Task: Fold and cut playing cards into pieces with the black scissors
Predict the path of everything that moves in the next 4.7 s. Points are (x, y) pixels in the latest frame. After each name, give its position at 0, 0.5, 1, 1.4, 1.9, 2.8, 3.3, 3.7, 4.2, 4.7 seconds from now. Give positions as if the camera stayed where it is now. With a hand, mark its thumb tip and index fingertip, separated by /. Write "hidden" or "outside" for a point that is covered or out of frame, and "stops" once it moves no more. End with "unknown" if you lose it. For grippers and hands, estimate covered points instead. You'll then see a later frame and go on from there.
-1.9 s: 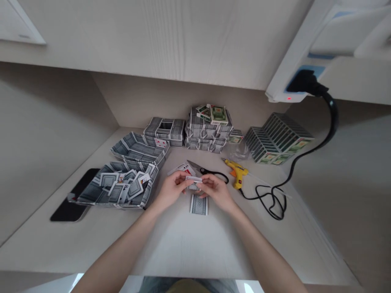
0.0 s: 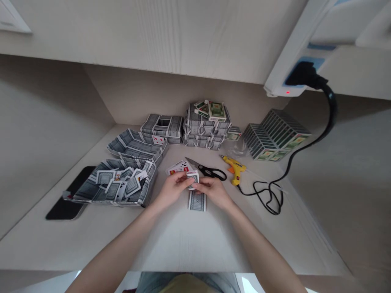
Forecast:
grey-backed playing card: (192, 178) (193, 183) (193, 184) (193, 184) (193, 184) (194, 188) stops
left hand: (195, 180)/(194, 180) (197, 183)/(193, 187) (194, 181)/(194, 185) (194, 181)/(193, 187) (192, 180)/(192, 188) (192, 180)/(191, 191) stops
right hand: (194, 186)/(192, 185) (195, 185)/(196, 187) (195, 184)/(195, 186) (196, 182)/(197, 188) (196, 182)/(197, 187) (193, 187)/(198, 195) stops

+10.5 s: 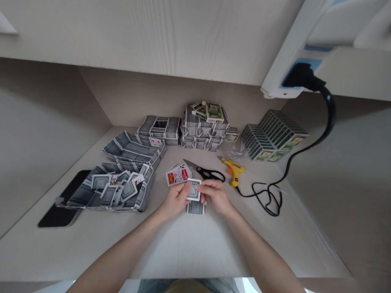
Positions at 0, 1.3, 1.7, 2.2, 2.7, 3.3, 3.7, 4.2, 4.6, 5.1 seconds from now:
grey-backed playing card: (194, 190) (194, 180) (191, 179) (192, 181) (192, 180) (193, 180) stops
left hand: (193, 184)/(193, 197) (193, 181)/(191, 192) (190, 181)/(187, 193) (191, 183)/(187, 195) (191, 184)/(189, 195) (191, 183)/(188, 197) (192, 183)/(188, 199) (191, 183)/(185, 204) (192, 182)/(187, 193) (192, 181)/(187, 192)

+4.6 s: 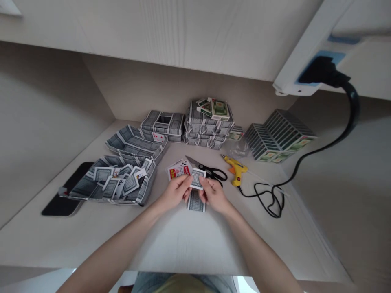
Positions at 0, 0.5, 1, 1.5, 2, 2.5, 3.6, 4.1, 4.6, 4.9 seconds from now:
grey-backed playing card: (198, 178) (198, 178) (197, 179) (194, 183) (193, 184) (194, 185) (194, 182) (193, 185) (193, 189) (192, 192)
left hand: (194, 179)/(189, 190) (194, 179)/(188, 189) (194, 179)/(188, 190) (194, 178)/(188, 191) (192, 176)/(189, 191) (196, 179)/(187, 197) (189, 178)/(193, 177) (192, 182)/(189, 189) stops
right hand: (201, 178)/(202, 197) (198, 181)/(200, 193) (198, 182)/(200, 195) (194, 189)/(198, 199) (194, 187)/(198, 199) (195, 186)/(198, 199) (200, 178)/(199, 180) (197, 182)/(197, 182) (195, 184)/(199, 191) (197, 185)/(200, 194)

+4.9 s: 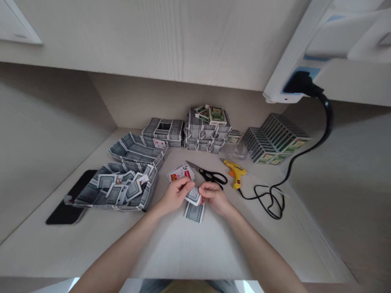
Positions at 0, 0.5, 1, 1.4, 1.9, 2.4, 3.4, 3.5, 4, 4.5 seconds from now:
grey-backed playing card: (194, 195) (194, 199) (198, 175) (204, 167) stops
playing card with red printed face: (180, 174) (180, 174) (183, 177) (187, 175) (188, 177) (186, 179) (198, 179) (199, 179) (191, 181) (192, 181)
left hand: (194, 184)/(189, 193) (196, 185)/(189, 193) (177, 169)/(178, 179) (186, 185)/(191, 173) (187, 182)/(190, 175) (187, 184)/(186, 174) (195, 185)/(195, 172) (196, 187)/(197, 172) (196, 187)/(193, 173) (194, 183)/(193, 170)
right hand: (198, 188)/(201, 197) (196, 189)/(199, 197) (205, 178)/(203, 180) (210, 172)/(208, 172) (198, 180)/(197, 181) (197, 181)/(196, 184) (204, 177)/(204, 175) (202, 179)/(203, 179) (196, 195)/(196, 181) (194, 190)/(197, 185)

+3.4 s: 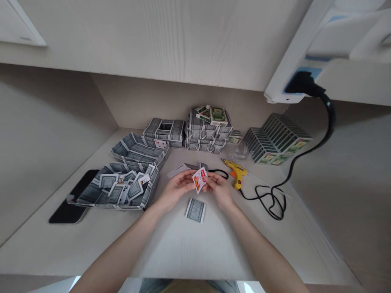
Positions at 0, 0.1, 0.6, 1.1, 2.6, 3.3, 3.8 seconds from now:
playing card with red printed face: (200, 179) (200, 179) (193, 181) (194, 182) (194, 186) stops
left hand: (196, 185)/(196, 172) (197, 188)/(198, 173) (197, 187)/(194, 173) (195, 183)/(195, 171) (193, 184)/(196, 182) (192, 181)/(193, 181) (192, 182)/(193, 182)
right hand: (205, 177)/(205, 176) (203, 179)/(204, 179) (197, 195)/(198, 181) (195, 190)/(198, 185) (197, 184)/(197, 188) (196, 186)/(196, 191) (196, 187)/(195, 193)

